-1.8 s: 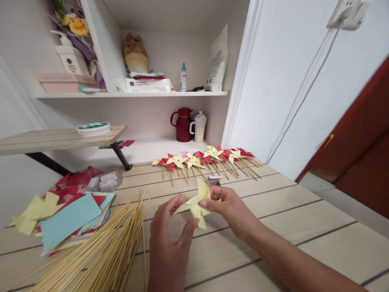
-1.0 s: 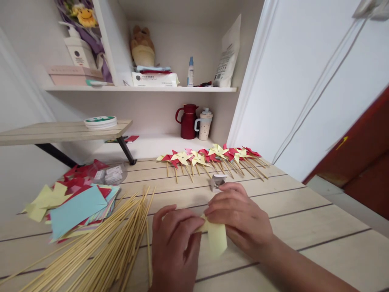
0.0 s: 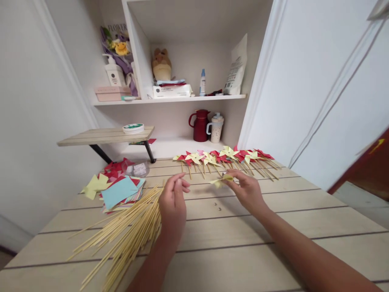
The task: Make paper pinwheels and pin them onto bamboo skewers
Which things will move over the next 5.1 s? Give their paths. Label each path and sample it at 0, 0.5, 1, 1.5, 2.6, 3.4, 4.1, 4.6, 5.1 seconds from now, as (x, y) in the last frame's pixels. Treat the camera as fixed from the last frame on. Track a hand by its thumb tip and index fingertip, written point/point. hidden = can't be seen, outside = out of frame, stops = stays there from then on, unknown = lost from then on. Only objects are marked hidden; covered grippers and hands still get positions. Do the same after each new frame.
yellow paper pinwheel: (221, 180) (222, 181) (223, 184) (222, 184) (217, 188) (227, 180) (219, 199) stops
bamboo skewer: hidden hidden hidden hidden (166, 198) (199, 199) (197, 194) (203, 198) (205, 199)
left hand: (179, 180)/(183, 174) (167, 199)/(172, 201) (143, 211)/(149, 210) (157, 210)/(158, 217) (157, 202)/(160, 207) (204, 188)/(201, 191) (198, 194)/(201, 191) (205, 199)/(210, 199) (206, 202)/(210, 201)
right hand: (225, 180)/(224, 179) (225, 181)/(224, 180) (224, 184)/(224, 184) (224, 183)/(224, 183) (221, 186)/(221, 188) (226, 180)/(227, 182) (227, 195)/(220, 195) stops

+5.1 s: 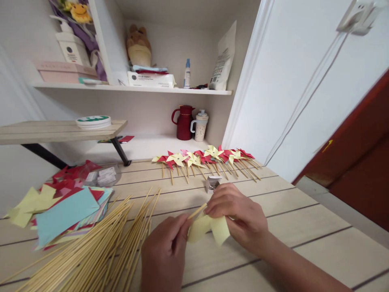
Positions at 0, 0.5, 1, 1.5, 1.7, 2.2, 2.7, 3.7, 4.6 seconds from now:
left hand: (189, 223)/(194, 219) (187, 226)/(193, 218) (187, 226)/(191, 218) (187, 226)/(191, 218) (189, 228)/(193, 222) (187, 229)/(194, 223) (187, 229)/(194, 220) (176, 230)/(188, 216) (172, 238)/(192, 218)

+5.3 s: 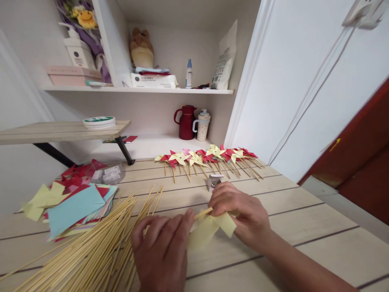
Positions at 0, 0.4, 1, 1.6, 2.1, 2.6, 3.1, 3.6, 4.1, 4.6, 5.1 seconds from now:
yellow paper pinwheel: (211, 226) (216, 230) (215, 228) (211, 223) (213, 226) (210, 215) (220, 206) (218, 202) (202, 192) (177, 176) (164, 171)
bamboo skewer: (194, 217) (198, 219) (198, 220) (196, 219) (198, 222) (196, 216) (191, 210) (190, 210) (182, 208) (174, 207) (171, 211)
left hand: (174, 229)/(192, 213) (175, 231)/(192, 215) (175, 232)/(192, 215) (181, 232)/(194, 216) (186, 239)/(195, 219) (187, 223)/(196, 213) (181, 214)/(187, 210) (180, 215)/(187, 209) (179, 213)/(181, 210) (180, 206)/(182, 208) (175, 202)/(177, 199)
right hand: (218, 213)/(213, 217) (220, 217)/(215, 220) (216, 215)/(218, 221) (216, 216)/(217, 213) (217, 215)/(212, 215) (214, 209)/(211, 213) (228, 197)/(220, 199) (227, 197)/(222, 183) (223, 200)/(229, 164) (218, 189)/(215, 185) (190, 212)/(190, 213)

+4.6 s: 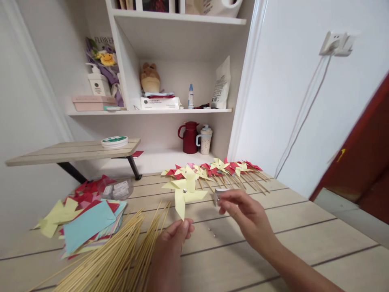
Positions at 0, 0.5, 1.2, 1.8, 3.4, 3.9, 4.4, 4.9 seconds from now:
yellow paper pinwheel: (185, 191) (173, 186) (181, 187) (208, 165) hidden (256, 164) (256, 168) (256, 168)
bamboo skewer: (184, 222) (181, 227) (192, 230) (223, 198) hidden (269, 176) (267, 179) (267, 179)
left hand: (189, 221)/(191, 223) (184, 216)/(186, 214) (197, 221)/(203, 223) (172, 211)/(173, 211) (193, 225)/(191, 234) unknown
right hand: (225, 203)/(222, 199) (199, 227)/(199, 229) (191, 236)/(194, 253) (224, 202)/(223, 213) unknown

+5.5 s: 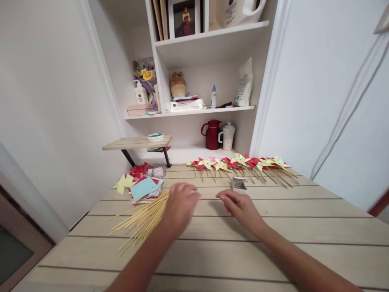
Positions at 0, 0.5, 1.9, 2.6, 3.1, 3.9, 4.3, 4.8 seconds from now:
left hand: (195, 197)/(199, 197) (148, 191)/(148, 189) (142, 190)/(141, 194) (147, 186)/(143, 188) (149, 190)/(148, 186) (147, 192)/(146, 192) (146, 192)/(146, 193) (145, 191)/(144, 188)
right hand: (221, 196)/(218, 202) (235, 191)/(231, 195) (232, 194)/(229, 199) (231, 194)/(228, 200) (231, 195)/(228, 202) (229, 201)/(227, 209) (229, 204)/(227, 212) (227, 206)/(227, 216)

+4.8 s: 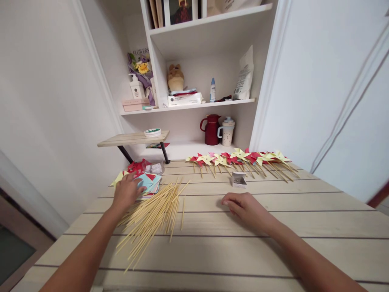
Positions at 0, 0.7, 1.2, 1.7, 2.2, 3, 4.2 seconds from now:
left hand: (142, 188)/(142, 185) (136, 189)/(137, 193) (145, 188)/(142, 183) (148, 184)/(146, 181) (147, 184)/(145, 185) stops
right hand: (226, 202)/(226, 212) (225, 211)/(229, 222) stops

